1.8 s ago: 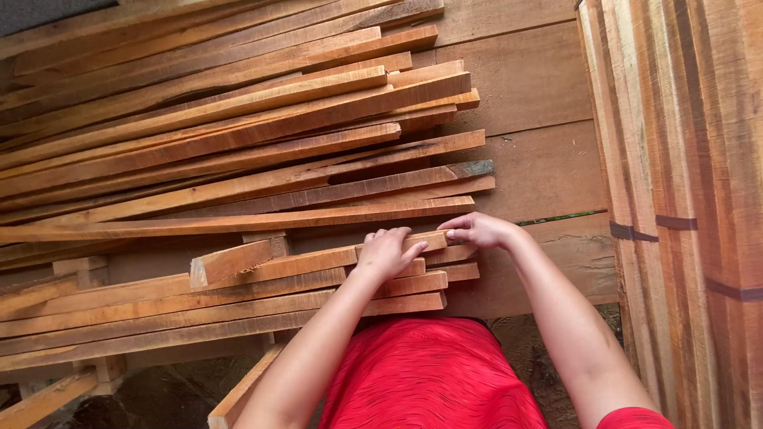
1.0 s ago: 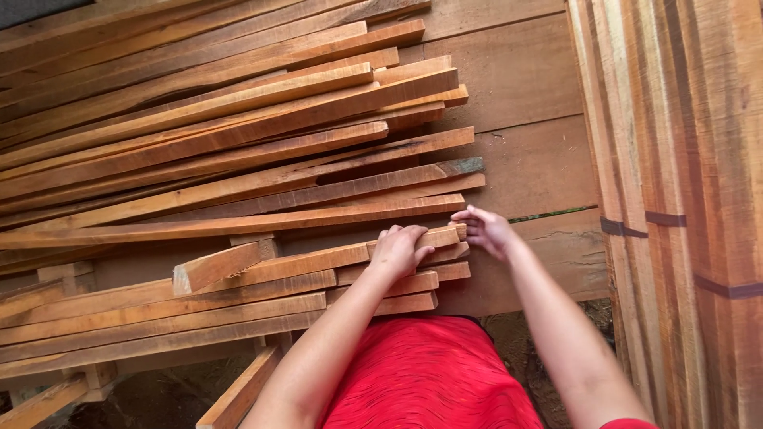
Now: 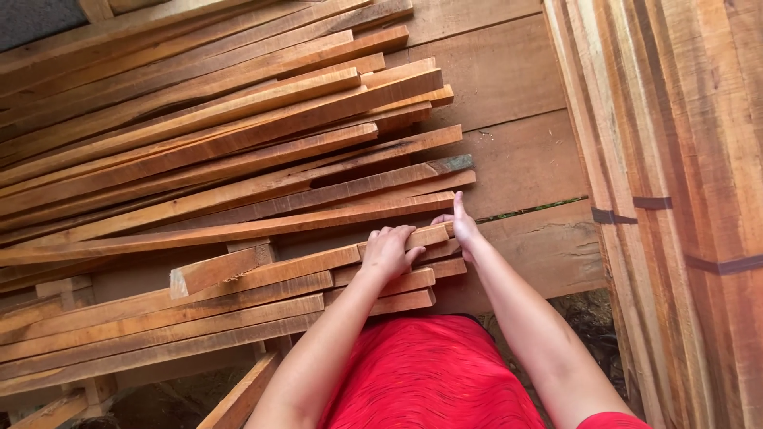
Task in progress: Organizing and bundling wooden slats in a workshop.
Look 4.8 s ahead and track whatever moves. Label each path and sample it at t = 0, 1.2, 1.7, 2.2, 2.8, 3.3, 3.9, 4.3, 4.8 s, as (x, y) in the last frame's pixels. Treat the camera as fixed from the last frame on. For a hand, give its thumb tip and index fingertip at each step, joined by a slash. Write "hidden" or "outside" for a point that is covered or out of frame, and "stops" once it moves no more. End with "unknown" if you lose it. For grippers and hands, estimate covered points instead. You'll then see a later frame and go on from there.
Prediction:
left hand: (422, 250)/(412, 229) (431, 265)/(411, 220) (409, 317)/(416, 267) (412, 312)/(419, 260) (414, 314)/(423, 262) (414, 311)/(424, 258) (414, 307)/(421, 248) (414, 309)/(423, 251) (414, 310)/(425, 253)
right hand: (461, 190)/(433, 224) (475, 203)/(459, 217) (451, 293)/(444, 284) (410, 296)/(412, 269) (401, 295)/(404, 270) (463, 272)/(453, 271) (471, 268)/(462, 264) (503, 233)/(479, 236) (478, 211)/(454, 229)

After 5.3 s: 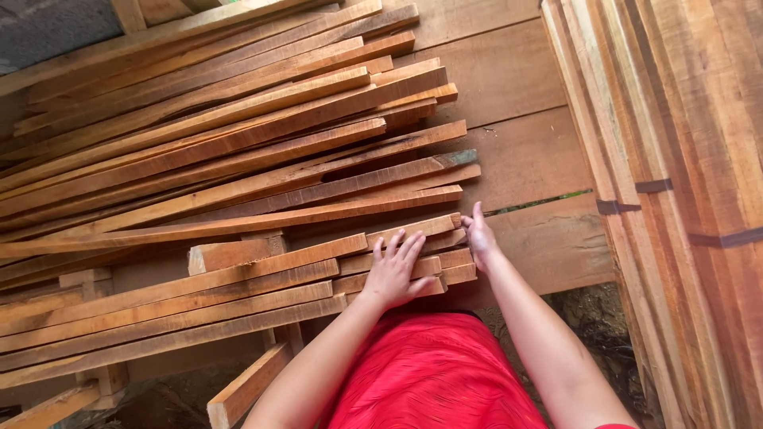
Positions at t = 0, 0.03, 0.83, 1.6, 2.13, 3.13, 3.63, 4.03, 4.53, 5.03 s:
stack of wooden slats: (236, 292) (236, 292) (244, 283) (232, 292) (230, 288) (246, 288) (261, 290) (259, 289) (263, 286) (263, 279)
left hand: (432, 277)/(419, 232) (432, 268)/(417, 229) (426, 232)/(416, 217) (403, 278)/(387, 238) (393, 300)/(382, 239) (398, 303)/(379, 234) (440, 295)/(418, 233) (445, 261)/(422, 221) (453, 249)/(433, 204) (451, 248)/(434, 204)
right hand: (479, 201)/(453, 215) (480, 198)/(450, 212) (455, 183)/(427, 213) (439, 228)/(441, 229) (398, 247)/(413, 240) (398, 249)/(408, 244) (465, 234)/(466, 229) (485, 187)/(459, 201) (469, 173)/(436, 201) (471, 177)/(438, 205)

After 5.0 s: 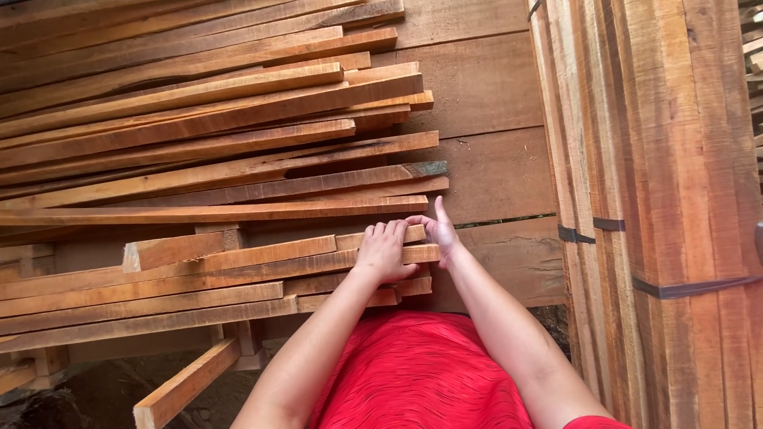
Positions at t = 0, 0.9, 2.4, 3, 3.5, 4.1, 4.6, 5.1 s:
left hand: (414, 268)/(403, 222) (420, 270)/(407, 219) (421, 258)/(406, 218) (406, 258)/(394, 221) (396, 239)/(392, 219) (417, 289)/(400, 225) (413, 284)/(407, 227) (409, 285)/(407, 225)
right hand: (442, 197)/(407, 221) (449, 193)/(410, 216) (435, 202)/(422, 217) (426, 258)/(417, 263) (392, 266)/(395, 274) (455, 231)/(439, 239) (444, 207)/(411, 223) (443, 206)/(414, 218)

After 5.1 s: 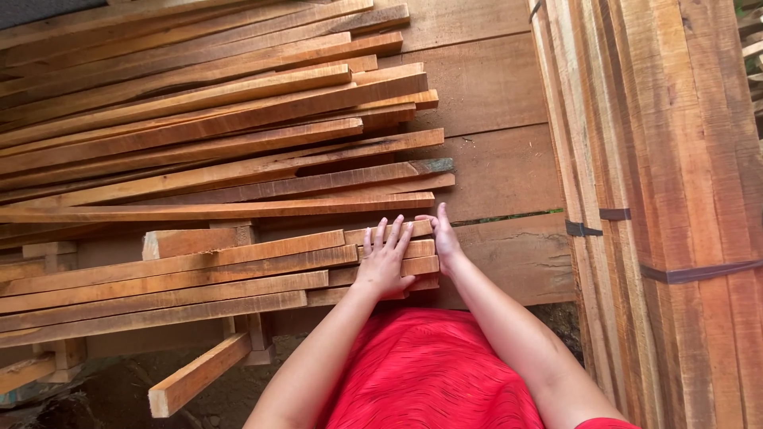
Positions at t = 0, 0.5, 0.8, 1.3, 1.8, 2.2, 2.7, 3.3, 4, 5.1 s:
left hand: (412, 282)/(410, 223) (395, 309)/(387, 288) (387, 306)/(384, 286) (413, 300)/(408, 280) (422, 298)/(416, 265) (413, 301)/(402, 242) (413, 296)/(401, 239) (410, 302)/(402, 242) (388, 276)/(382, 253) (442, 260)/(420, 221)
right hand: (445, 205)/(417, 218) (452, 230)/(428, 239) (451, 227)/(429, 237) (443, 223)/(420, 235) (443, 222)/(421, 232) (449, 229)/(422, 239) (449, 223)/(422, 236) (457, 227)/(427, 235) (435, 219)/(427, 223) (455, 179)/(441, 190)

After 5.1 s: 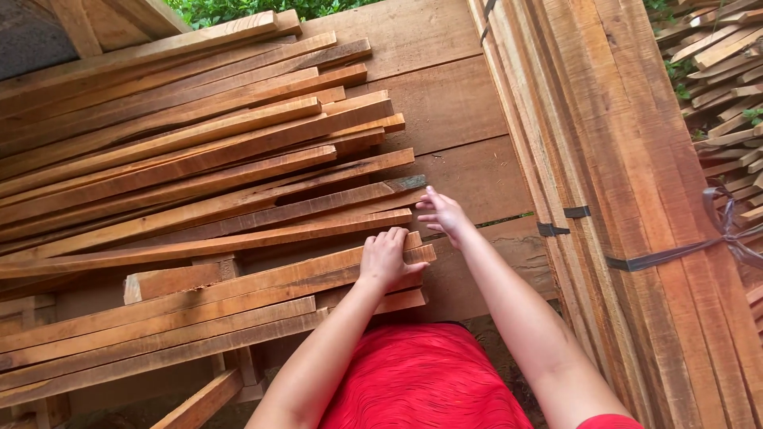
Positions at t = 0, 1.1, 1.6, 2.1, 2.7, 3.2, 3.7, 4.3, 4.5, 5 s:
left hand: (427, 265)/(402, 230) (400, 244)/(388, 233) (408, 267)/(387, 232) (394, 239)/(384, 226) (399, 236)/(390, 224) (403, 269)/(383, 224) (340, 283)/(312, 250) (318, 321)/(303, 283) (359, 319)/(342, 278) (423, 304)/(406, 247)
right hand: (431, 187)/(420, 199) (388, 197)/(387, 223) (418, 195)/(410, 221) (415, 198)/(392, 218) (411, 197)/(390, 218) (407, 213)/(401, 223) (420, 213)/(413, 215) (417, 219)/(411, 215) (417, 216)/(409, 216) (433, 205)/(424, 210)

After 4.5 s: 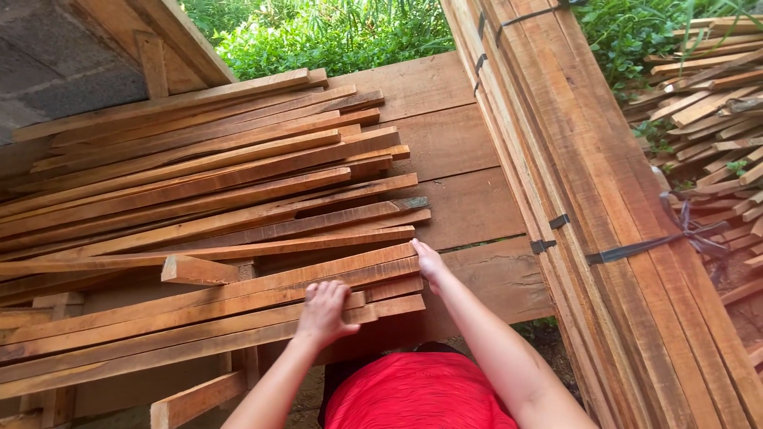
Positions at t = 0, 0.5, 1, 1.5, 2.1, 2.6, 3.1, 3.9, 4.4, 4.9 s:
stack of wooden slats: (217, 318) (228, 318) (226, 318) (226, 316) (219, 317) (218, 319) (197, 317) (154, 325) (123, 330) (125, 332)
left hand: (359, 330)/(346, 289) (420, 317)/(404, 259) (384, 327)/(365, 261) (385, 326)/(365, 259) (382, 326)/(363, 260) (381, 327)/(363, 262) (346, 294)/(332, 261) (170, 361)/(149, 308) (148, 357)/(126, 309) (112, 373)/(96, 311)
right hand: (416, 239)/(410, 241) (431, 229)/(423, 236) (419, 231)/(411, 247) (414, 234)/(404, 245) (429, 241)/(412, 258) (424, 245)/(408, 259) (389, 250)/(402, 240) (239, 316)/(260, 279) (199, 305)/(233, 279) (114, 370)/(120, 316)

